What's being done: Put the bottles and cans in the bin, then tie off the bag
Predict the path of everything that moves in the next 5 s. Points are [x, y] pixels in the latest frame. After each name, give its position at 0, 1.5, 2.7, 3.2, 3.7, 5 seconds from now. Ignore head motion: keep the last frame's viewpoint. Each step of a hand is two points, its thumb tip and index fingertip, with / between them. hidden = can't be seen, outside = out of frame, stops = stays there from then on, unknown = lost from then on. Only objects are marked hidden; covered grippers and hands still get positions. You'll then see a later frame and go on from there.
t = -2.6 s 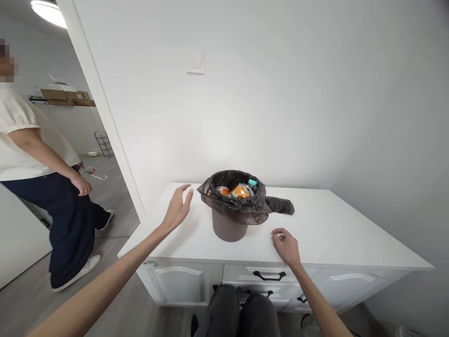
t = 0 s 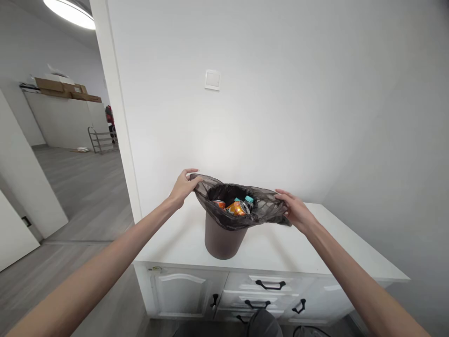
black plastic trash bag: [237, 206] [235, 196] [232, 194] [235, 183] [256, 163] outside
left hand: [203, 180]/[199, 173] [218, 168]/[224, 172] [218, 164]/[224, 175] [211, 146]/[217, 153] [214, 98]/[231, 102] [285, 319]/[297, 279]
right hand: [273, 196]/[273, 192] [261, 176]/[254, 179] [249, 156]/[246, 162] [267, 138]/[266, 143] [338, 90]/[348, 85] [250, 263]/[239, 265]

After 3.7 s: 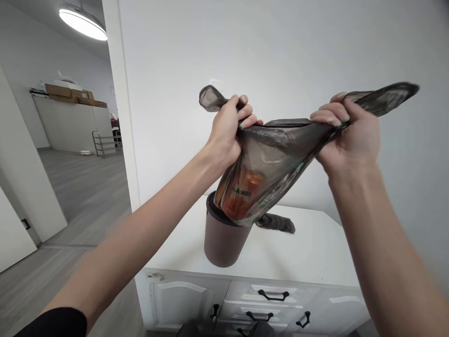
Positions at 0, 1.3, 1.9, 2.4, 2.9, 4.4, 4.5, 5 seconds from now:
black plastic trash bag: [261, 168] outside outside outside outside outside outside outside
left hand: [221, 106]/[237, 110] [295, 327]/[307, 286] [253, 313]/[251, 278] [255, 284]/[257, 318] [257, 281]/[254, 305] [265, 255]/[263, 279] [289, 270]/[286, 298] [234, 252]/[236, 250]
right hand: [340, 100]/[351, 97] [258, 268]/[245, 271] [271, 245]/[250, 269] [273, 241]/[293, 325] [288, 276]/[277, 274] outside/[279, 306] [274, 335]/[265, 312] [302, 308]/[306, 322]

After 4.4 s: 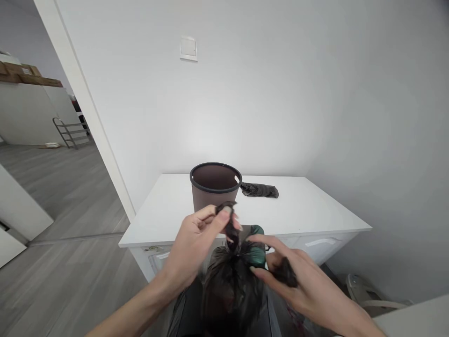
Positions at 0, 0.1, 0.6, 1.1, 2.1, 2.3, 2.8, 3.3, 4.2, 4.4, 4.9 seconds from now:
black plastic trash bag: [233, 286] [228, 296] [244, 278] [280, 198] [279, 208] stops
black plastic trash bag: [260, 190] [260, 190] [260, 190] [260, 190] [260, 190] [260, 190] [260, 190] [260, 190] [260, 190] [256, 190] [247, 202]
left hand: [233, 208]/[233, 229] [253, 215]/[251, 239] [211, 215]/[215, 214] [182, 209]/[181, 216] [184, 212]/[183, 218] [184, 213]/[183, 219] [185, 213]/[184, 219] [185, 214]/[184, 220] stops
right hand: [262, 273]/[252, 250] [249, 272]/[242, 257] [269, 247]/[273, 257] [302, 200]/[302, 201] unknown

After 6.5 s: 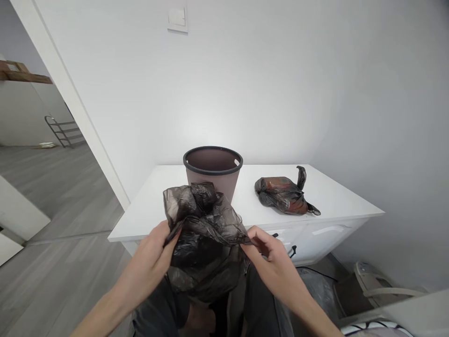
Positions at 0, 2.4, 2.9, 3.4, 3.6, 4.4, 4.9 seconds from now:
black plastic trash bag: [205, 239] [204, 177] [174, 164] [206, 166] [206, 163] [210, 178] [202, 172]
small mauve waste bin: [213, 175] [213, 175] [213, 175] [213, 175] [213, 175] [213, 175] [207, 186]
left hand: [182, 232]/[182, 242] [125, 107]/[131, 91] [146, 123]/[116, 87] [197, 154]/[198, 148] [195, 174]/[188, 138] [188, 212]/[181, 176] [173, 207]/[168, 193]

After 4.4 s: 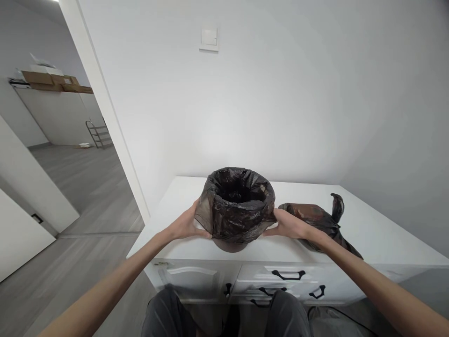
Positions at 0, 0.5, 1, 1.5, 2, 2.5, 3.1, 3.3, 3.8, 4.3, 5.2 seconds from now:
black plastic trash bag: [236, 203] [234, 204] [259, 169] [290, 177] [295, 175] stops
small mauve waste bin: [236, 215] [233, 214] [256, 180] [286, 185] [292, 184] stops
left hand: [211, 239]/[204, 195] [194, 227]/[189, 210] [192, 227]/[189, 214] [191, 226]/[189, 215] [190, 228]/[188, 217] [196, 233]/[192, 219] [212, 223]/[204, 210] [213, 223]/[204, 209] [212, 223]/[206, 211] stops
right hand: [262, 235]/[251, 214] [257, 215]/[250, 205] [269, 172]/[274, 176] [295, 174]/[301, 173] [270, 212]/[269, 200] [255, 225]/[258, 215] [255, 225]/[258, 214] [256, 225]/[258, 214] [257, 225]/[256, 215] [260, 228]/[259, 217] [343, 226]/[337, 223]

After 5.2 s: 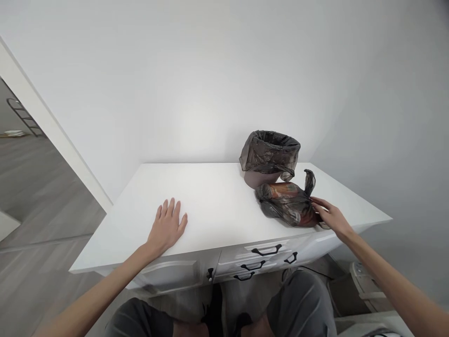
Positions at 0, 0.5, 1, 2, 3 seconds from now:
black plastic trash bag: [289, 203] [199, 202] [194, 199] [206, 207] [209, 227]
left hand: [185, 217]/[179, 203] [175, 209]/[173, 194] [201, 215]/[202, 210] [200, 208]/[203, 203] [201, 242]/[207, 235]
right hand: [312, 201]/[307, 199] [246, 213]/[239, 206] [210, 220]/[210, 216] [223, 227]/[225, 219] [229, 265]/[222, 250]

